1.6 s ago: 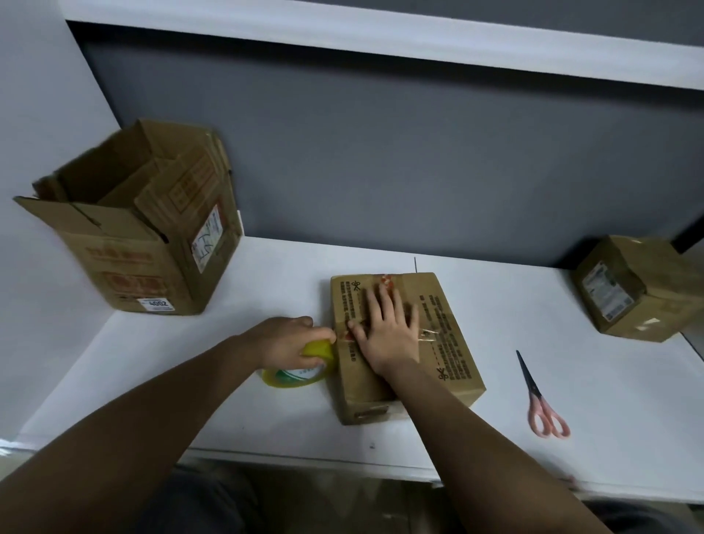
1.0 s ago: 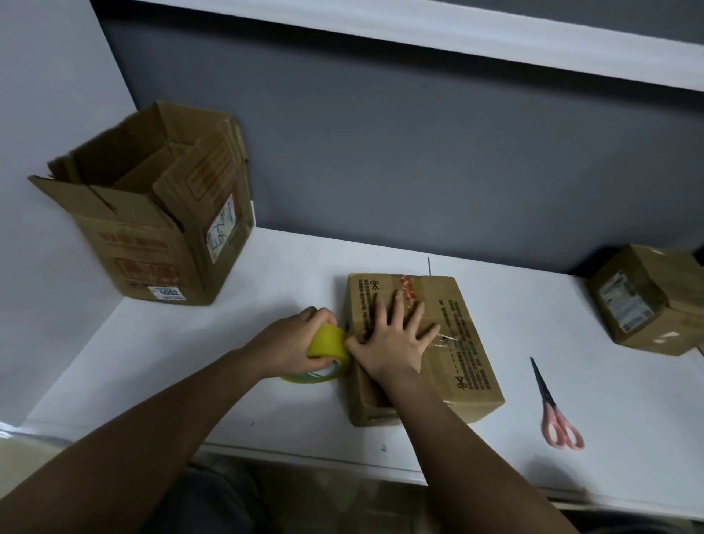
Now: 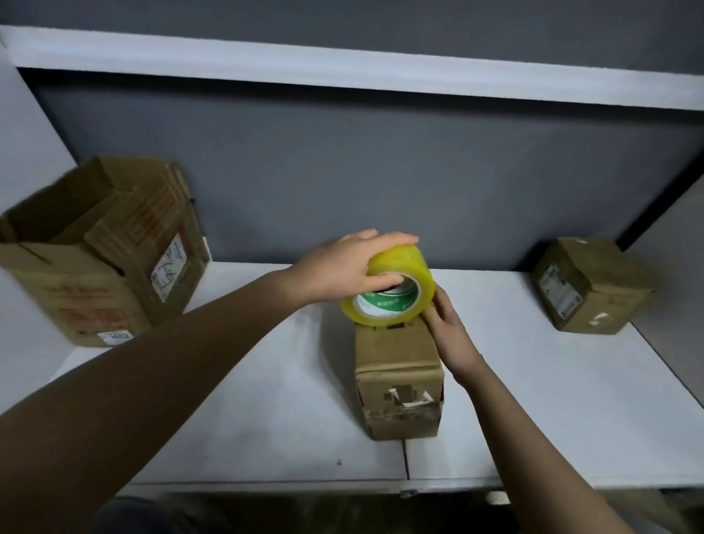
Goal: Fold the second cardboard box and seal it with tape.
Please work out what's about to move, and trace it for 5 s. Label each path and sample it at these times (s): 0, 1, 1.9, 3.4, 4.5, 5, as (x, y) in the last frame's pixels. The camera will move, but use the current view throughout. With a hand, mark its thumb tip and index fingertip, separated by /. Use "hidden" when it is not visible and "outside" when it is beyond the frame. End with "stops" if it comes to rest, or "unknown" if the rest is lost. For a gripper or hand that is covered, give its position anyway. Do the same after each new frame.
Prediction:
flat cardboard box with white label: (397, 363) (410, 358) (403, 348) (393, 370) stops
yellow tape roll: (388, 286) (373, 291) (318, 330) (394, 319) (358, 335) (356, 336)
left hand: (403, 274)/(415, 232) (422, 287)/(436, 263) (353, 332)/(377, 296) (409, 311)/(425, 279) (399, 335)/(403, 316) (397, 338)/(407, 308)
right hand: (415, 297)/(413, 278) (419, 337)/(428, 298) (417, 322)/(427, 303) (432, 322)/(424, 313) (416, 373)/(438, 333) (368, 381)/(391, 328)

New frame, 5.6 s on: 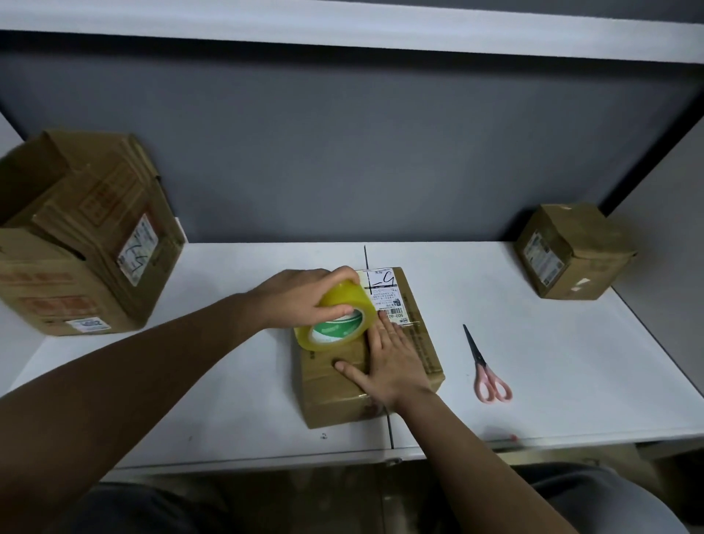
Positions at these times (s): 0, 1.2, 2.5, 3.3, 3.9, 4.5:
flat cardboard box with white label: (366, 350) (371, 325) (372, 300) (370, 298) (369, 298) (370, 304)
yellow tape roll: (336, 316) (277, 354) (330, 392) (337, 386) (349, 372) (349, 372)
left hand: (356, 305)/(360, 276) (304, 350)/(303, 314) (341, 349)/(347, 375) (348, 350)/(338, 361) (428, 336)/(417, 315) (452, 379)/(447, 362)
right hand: (338, 359)/(370, 307) (336, 338)/(341, 300) (347, 322)/(359, 283) (357, 301)/(364, 278) (497, 360)/(488, 358) (492, 368)/(497, 383)

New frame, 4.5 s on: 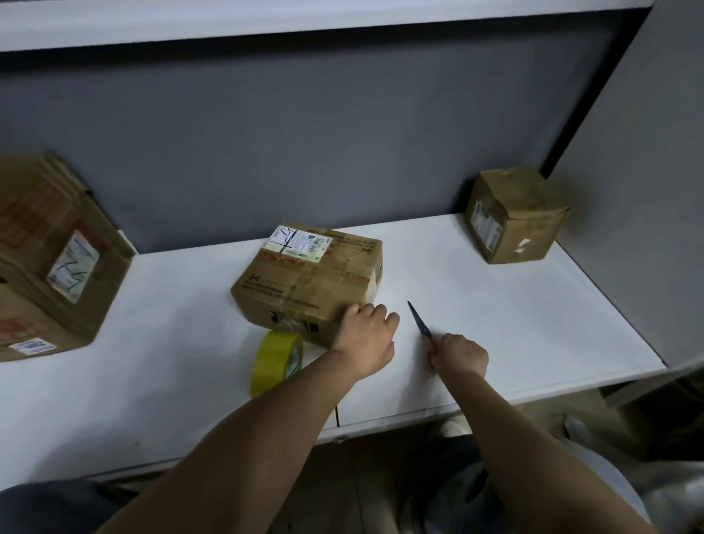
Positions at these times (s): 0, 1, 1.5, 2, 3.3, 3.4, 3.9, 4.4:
yellow tape roll: (276, 364) (267, 378) (266, 377) (265, 378) (259, 381) (257, 380) (256, 383) (244, 373)
pink-handled scissors: (430, 340) (341, 353) (318, 344) (306, 342) (294, 339) (293, 339) (281, 339) (285, 336)
left hand: (386, 352)/(381, 336) (286, 352)/(270, 335) (286, 355)/(268, 333) (284, 356)/(266, 333) (272, 361)/(257, 338) (269, 362)/(254, 339) (264, 364)/(250, 341) (262, 382)/(253, 349)
right hand: (432, 337)/(440, 351) (345, 358)/(372, 369) (315, 347)/(348, 358) (307, 341)/(319, 360) (295, 336)/(329, 348) (296, 335)/(329, 346) (279, 335)/(317, 345) (277, 339)/(308, 341)

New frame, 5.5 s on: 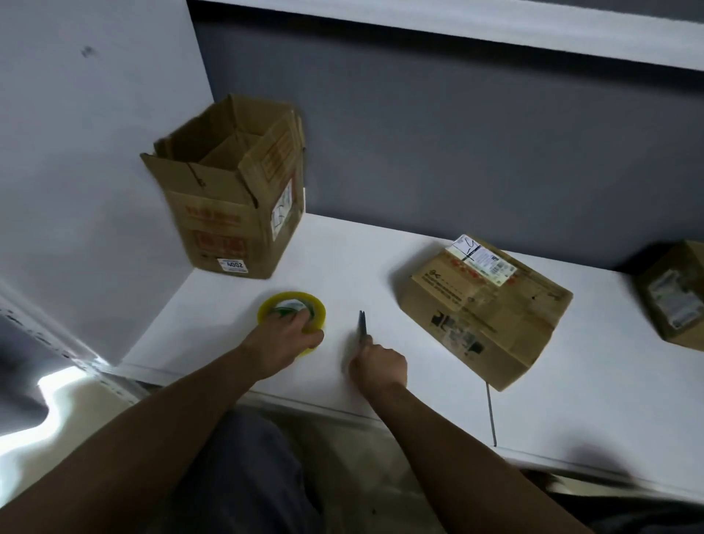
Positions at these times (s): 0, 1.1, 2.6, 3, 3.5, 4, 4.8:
flat cardboard box with white label: (485, 309) (489, 303) (492, 328) (486, 330) (477, 331) (477, 333) (484, 332)
yellow tape roll: (292, 319) (289, 339) stops
pink-handled scissors: (363, 339) (349, 341) stops
left hand: (271, 359)/(298, 344) (445, 320)/(448, 288) (498, 316)/(481, 277) (472, 297)/(449, 264) (520, 342)/(491, 309) (491, 355)/(494, 327) (498, 327)/(478, 282)
right hand: (363, 347)/(367, 329) (464, 324)/(481, 293) (516, 330)/(528, 304) (543, 330)/(566, 339) (504, 283)/(504, 266) (509, 272)/(515, 289) (540, 322)/(536, 335)

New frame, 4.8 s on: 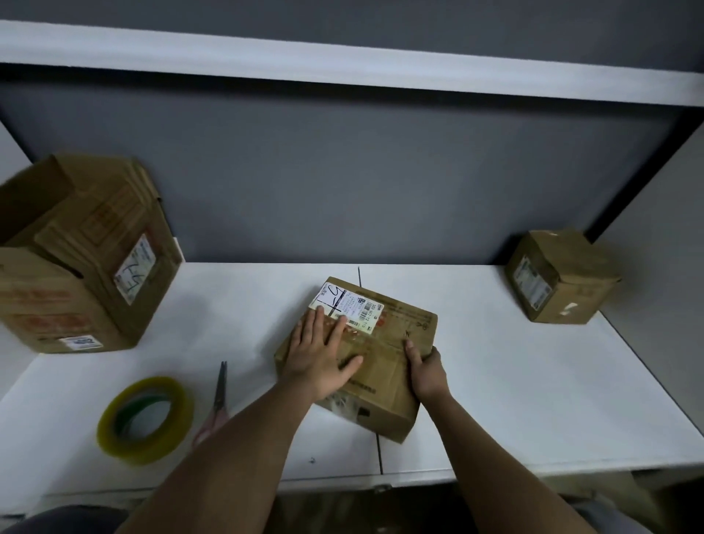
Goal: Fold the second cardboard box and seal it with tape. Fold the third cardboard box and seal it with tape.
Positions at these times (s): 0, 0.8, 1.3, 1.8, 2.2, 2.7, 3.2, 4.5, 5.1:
flat cardboard box with white label: (361, 356) (368, 347) (469, 301) (484, 289) (490, 281) stops
large open cardboard box with red print: (79, 255) (79, 255) (79, 255) (79, 255) (79, 255) (79, 255) (79, 255) (133, 232) (297, 252)
left hand: (363, 352)/(343, 309) (369, 359)/(319, 349) (466, 294)/(433, 275) (497, 306)/(451, 272) (492, 301)/(462, 269) (402, 247)/(394, 245) (147, 227)/(125, 197) outside (223, 334)/(212, 304)
right hand: (404, 336)/(410, 347) (433, 337)/(443, 334) (522, 296)/(543, 308) (533, 295)/(559, 311) (527, 284)/(545, 302) (475, 249)/(475, 259) (251, 232)/(263, 198) (142, 307)/(125, 298) (341, 335)/(321, 328)

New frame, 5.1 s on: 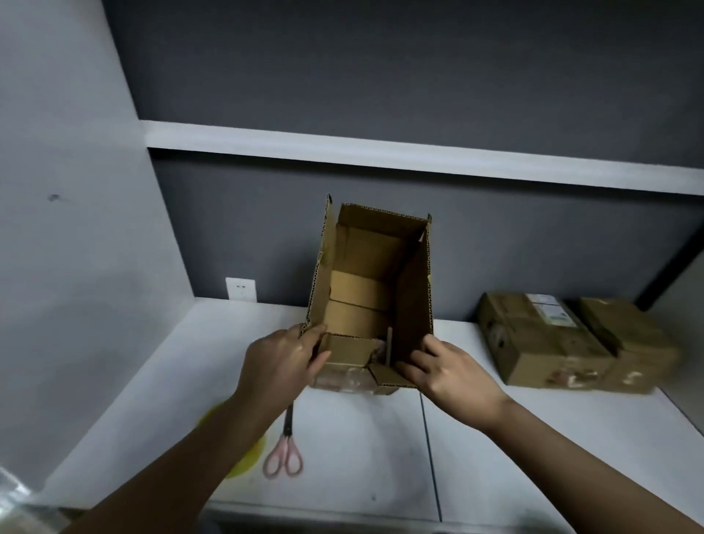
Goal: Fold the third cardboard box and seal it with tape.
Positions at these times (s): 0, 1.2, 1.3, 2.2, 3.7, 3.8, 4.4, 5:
yellow tape roll: (235, 443) (235, 443) (235, 443) (235, 443) (235, 443) (234, 436) (250, 415) (324, 403)
large open cardboard box with red print: (368, 299) (408, 371) (409, 367) (408, 359) (415, 352) stops
left hand: (323, 360)/(317, 333) (416, 375)/(412, 375) (413, 373)/(409, 374) (415, 358)/(408, 363) (243, 402)/(247, 387) (236, 437)/(235, 410) (261, 429)/(245, 435) (325, 447)/(323, 424)
right hand: (417, 371)/(402, 363) (431, 387)/(435, 371) (432, 379)/(434, 367) (424, 360)/(422, 355) (284, 397)/(298, 398) (276, 406)/(283, 405) (269, 411)/(280, 378) (342, 389)/(340, 372)

